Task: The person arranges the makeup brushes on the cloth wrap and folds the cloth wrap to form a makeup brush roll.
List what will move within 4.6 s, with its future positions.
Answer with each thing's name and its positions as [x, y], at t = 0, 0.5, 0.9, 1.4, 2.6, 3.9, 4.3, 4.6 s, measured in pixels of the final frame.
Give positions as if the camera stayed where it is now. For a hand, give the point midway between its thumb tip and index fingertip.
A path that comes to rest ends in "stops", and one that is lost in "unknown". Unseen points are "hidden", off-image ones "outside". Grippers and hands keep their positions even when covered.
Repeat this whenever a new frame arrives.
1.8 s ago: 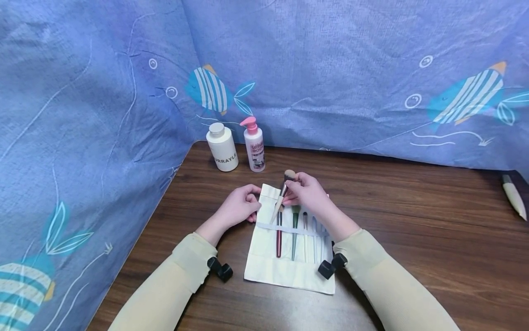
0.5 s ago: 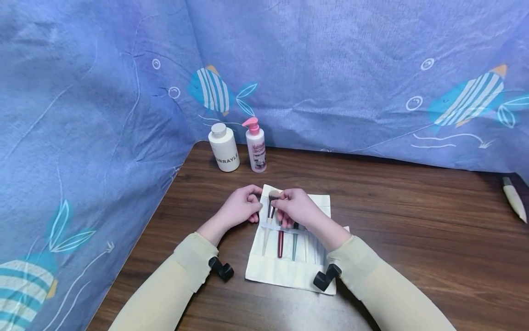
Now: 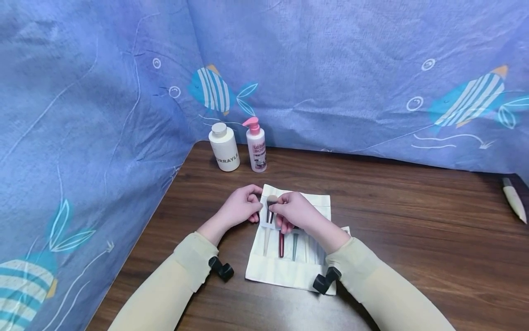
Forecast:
white cloth brush wrap: [293, 241] [292, 241] [292, 241] [292, 240] [293, 238] [305, 243] stops
right hand: [272, 213] [275, 203] [277, 208] [282, 206] [341, 230] [345, 238] [348, 260] [349, 259]

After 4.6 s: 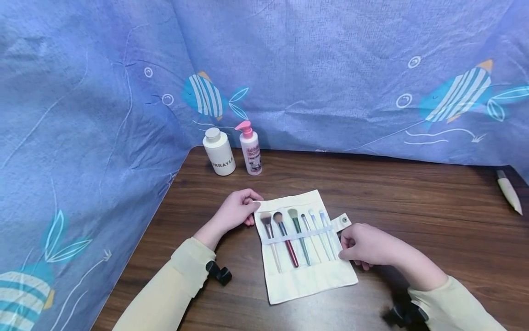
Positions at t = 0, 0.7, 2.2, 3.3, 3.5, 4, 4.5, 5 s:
white cloth brush wrap: [303, 246] [308, 242] [309, 238] [310, 238] [308, 237] [309, 236] stops
left hand: [261, 204] [259, 207] [260, 224] [257, 234] [258, 236] [259, 242] [261, 250] [264, 252]
right hand: [345, 258] [346, 238] [360, 231] [358, 224] [357, 220] [359, 213] [359, 209] [357, 207]

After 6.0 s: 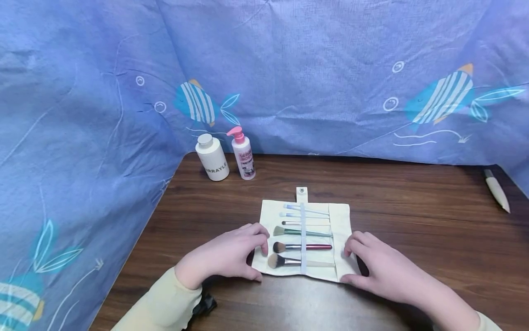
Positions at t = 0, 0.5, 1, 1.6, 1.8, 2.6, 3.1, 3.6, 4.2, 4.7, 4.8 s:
white cloth brush wrap: [306, 239] [305, 239] [306, 238] [305, 234] [305, 231] stops
left hand: [262, 270] [263, 271] [258, 264] [260, 249] [263, 242] [264, 236] [264, 235] [271, 230] [280, 246] stops
right hand: [345, 270] [344, 274] [348, 270] [344, 257] [346, 254] [354, 246] [352, 240] [350, 239] [346, 237] [335, 246] [337, 247]

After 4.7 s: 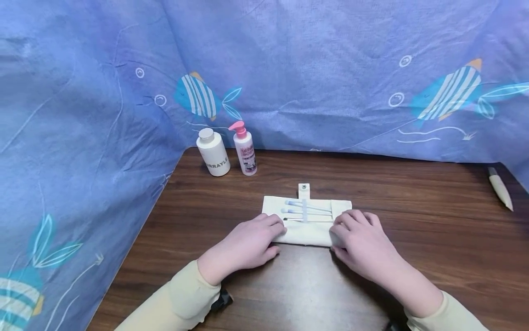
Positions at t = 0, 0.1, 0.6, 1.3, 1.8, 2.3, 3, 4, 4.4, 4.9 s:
left hand: [281, 244] [281, 244] [275, 233] [275, 228] [274, 226] [274, 226] [290, 248] unknown
right hand: [337, 242] [339, 243] [340, 235] [338, 230] [340, 229] [342, 230] [341, 227] [309, 206] [307, 218] [309, 222]

